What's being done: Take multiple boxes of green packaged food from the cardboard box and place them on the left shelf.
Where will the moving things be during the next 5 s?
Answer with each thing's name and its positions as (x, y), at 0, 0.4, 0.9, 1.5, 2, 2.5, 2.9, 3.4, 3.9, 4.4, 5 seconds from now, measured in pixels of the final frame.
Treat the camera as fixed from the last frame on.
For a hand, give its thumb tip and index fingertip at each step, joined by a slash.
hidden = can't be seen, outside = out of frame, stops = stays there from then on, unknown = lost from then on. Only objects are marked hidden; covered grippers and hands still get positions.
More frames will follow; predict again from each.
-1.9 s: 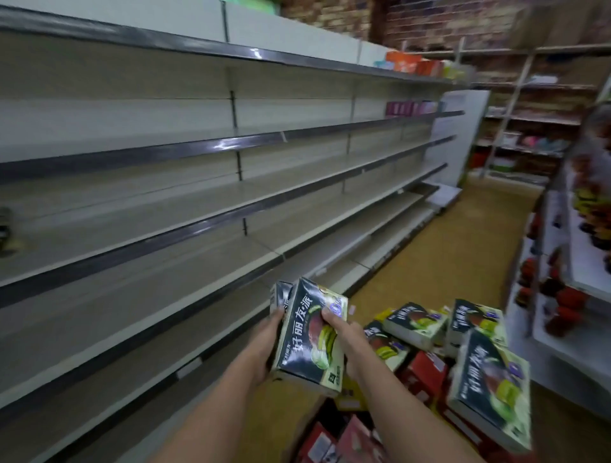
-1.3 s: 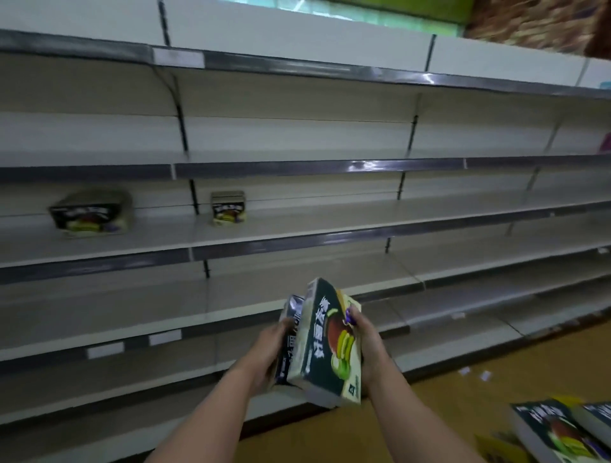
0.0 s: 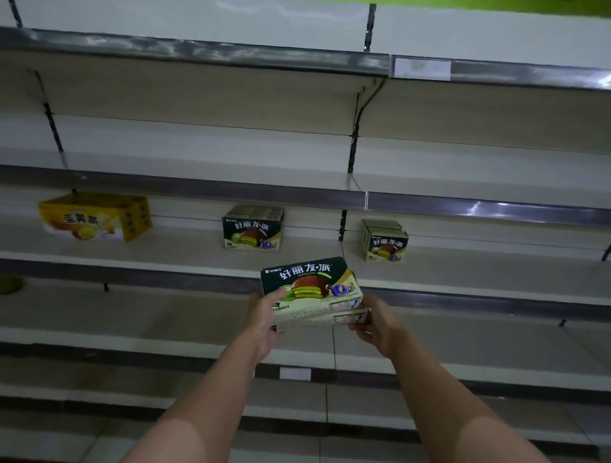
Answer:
pair of green pie boxes: (313, 292) (313, 250) (313, 243) (317, 238) (317, 232) stops
row of small green pie boxes: (385, 242) (385, 242) (385, 242) (385, 242) (385, 242) (385, 242) (385, 242) (383, 243) (371, 241) stops
left hand: (288, 292)/(289, 296) (289, 253)/(284, 249) (294, 249)/(283, 233) (296, 249)/(286, 230) (301, 243)/(290, 227) (303, 244)/(294, 238) (351, 233)/(353, 235) (369, 226)/(368, 230) (353, 227)/(353, 235) (337, 246)/(333, 252) (400, 289)/(399, 300)
right hand: (359, 302)/(348, 308) (352, 264)/(344, 261) (327, 259)/(336, 242) (333, 252)/(336, 241) (329, 240)/(331, 234) (359, 220)/(359, 225) (424, 232)/(413, 239) (405, 225)/(386, 235) (400, 228)/(383, 239) (394, 249)/(396, 261) (445, 318)/(459, 329)

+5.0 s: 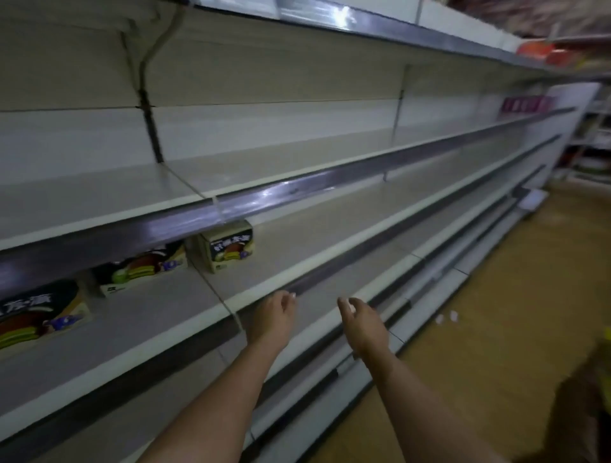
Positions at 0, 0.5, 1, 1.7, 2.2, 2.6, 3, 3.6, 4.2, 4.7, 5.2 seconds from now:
green pie box: hidden outside outside outside outside outside outside outside (536, 429) outside outside
green pie box: hidden outside outside outside outside outside outside outside (525, 370) outside outside
left hand: (288, 289)/(289, 299) (460, 379)/(451, 382) outside outside outside outside outside outside (534, 398)/(483, 415) outside outside
right hand: (340, 297)/(347, 296) (569, 431)/(567, 434) outside outside outside outside outside outside (536, 392)/(507, 364) (425, 434)/(409, 428) (316, 420)/(308, 434)

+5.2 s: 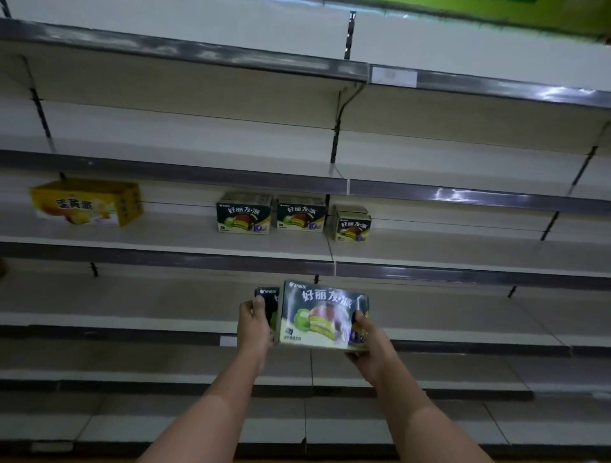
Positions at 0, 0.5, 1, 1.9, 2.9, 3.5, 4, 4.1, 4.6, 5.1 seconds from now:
green pie box: (268, 307) (274, 242) (304, 217) (303, 208) hidden hidden hidden hidden hidden hidden
green pie box: (324, 317) (310, 249) (307, 237) (303, 225) stops
left hand: (256, 295)/(262, 303) (286, 222)/(274, 240) (291, 233)/(281, 227) (288, 233)/(275, 217) (285, 231)/(276, 224) (300, 250)/(296, 238) (347, 321)/(334, 314) (372, 338)/(358, 328) outside outside
right hand: (350, 315)/(343, 322) (333, 248)/(328, 252) (329, 240)/(327, 230) (311, 229)/(322, 221) (316, 232)/(326, 228) (345, 261)/(364, 253) (388, 349)/(416, 345) (418, 378)/(449, 377) outside unknown

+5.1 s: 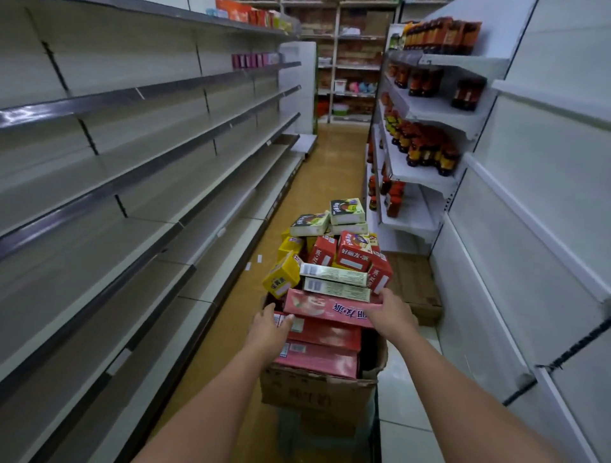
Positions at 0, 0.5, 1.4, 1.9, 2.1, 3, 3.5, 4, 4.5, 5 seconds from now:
pair of green pie boxes: (335, 282) (335, 282) (327, 266) (322, 247) (294, 261) (9, 438) outside outside hidden hidden
left hand: (291, 314)/(272, 302) (300, 289)/(295, 279) (317, 273)/(306, 261) (310, 228)/(298, 250) (288, 246)/(279, 255) outside outside unknown
right hand: (358, 304)/(369, 295) (345, 282)/(351, 257) (335, 279)/(338, 257) (326, 242)/(334, 238) (301, 253)/(302, 255) (44, 377)/(42, 393) outside outside outside unknown

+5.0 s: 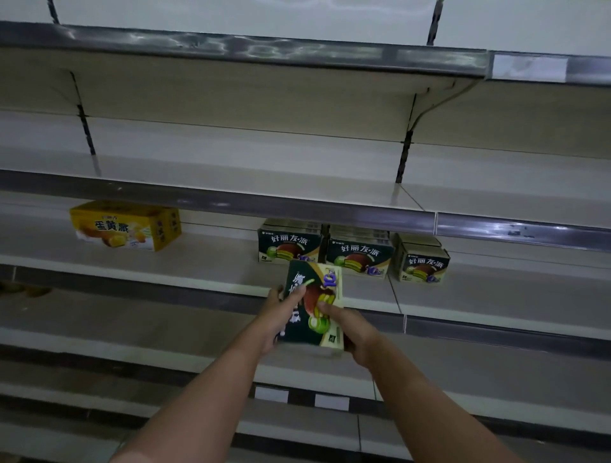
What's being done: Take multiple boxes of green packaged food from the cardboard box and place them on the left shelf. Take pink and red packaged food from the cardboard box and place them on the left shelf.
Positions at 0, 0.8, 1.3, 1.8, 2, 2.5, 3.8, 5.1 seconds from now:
pair of green pie boxes: (313, 305) (289, 271) (288, 265) (291, 259) stops
left hand: (306, 283)/(291, 288) (271, 287)/(267, 264) (268, 282)/(260, 259) (271, 263)/(263, 256) (267, 250)/(258, 253) (263, 252)/(266, 260) (324, 300)/(326, 296) unknown
right hand: (314, 309)/(314, 315) (305, 286)/(320, 268) (312, 277)/(317, 263) (308, 269)/(313, 260) (302, 270)/(315, 257) (303, 269)/(312, 262) (373, 337)/(396, 339) unknown

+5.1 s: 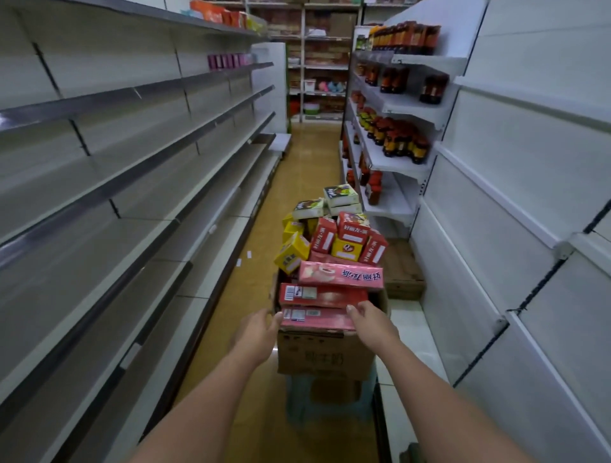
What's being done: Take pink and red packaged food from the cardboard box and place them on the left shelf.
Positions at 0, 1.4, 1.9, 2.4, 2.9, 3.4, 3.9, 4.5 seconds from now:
pink pie box: (341, 275) (339, 267) (344, 253) (320, 243) (242, 265) (142, 298) (69, 332) (25, 284)
left hand: (281, 311)/(274, 307) (305, 279)/(310, 262) (315, 264)/(311, 238) (297, 224)/(267, 245) (183, 264)/(215, 274) (127, 293)/(158, 313) (38, 339)/(28, 360) (5, 320)/outside
right hand: (348, 303)/(353, 307) (347, 278)/(343, 259) (351, 262)/(349, 244) (334, 247)/(326, 243) (245, 250)/(242, 263) (137, 296)/(144, 306) (66, 318)/(72, 333) (68, 261)/(96, 244)

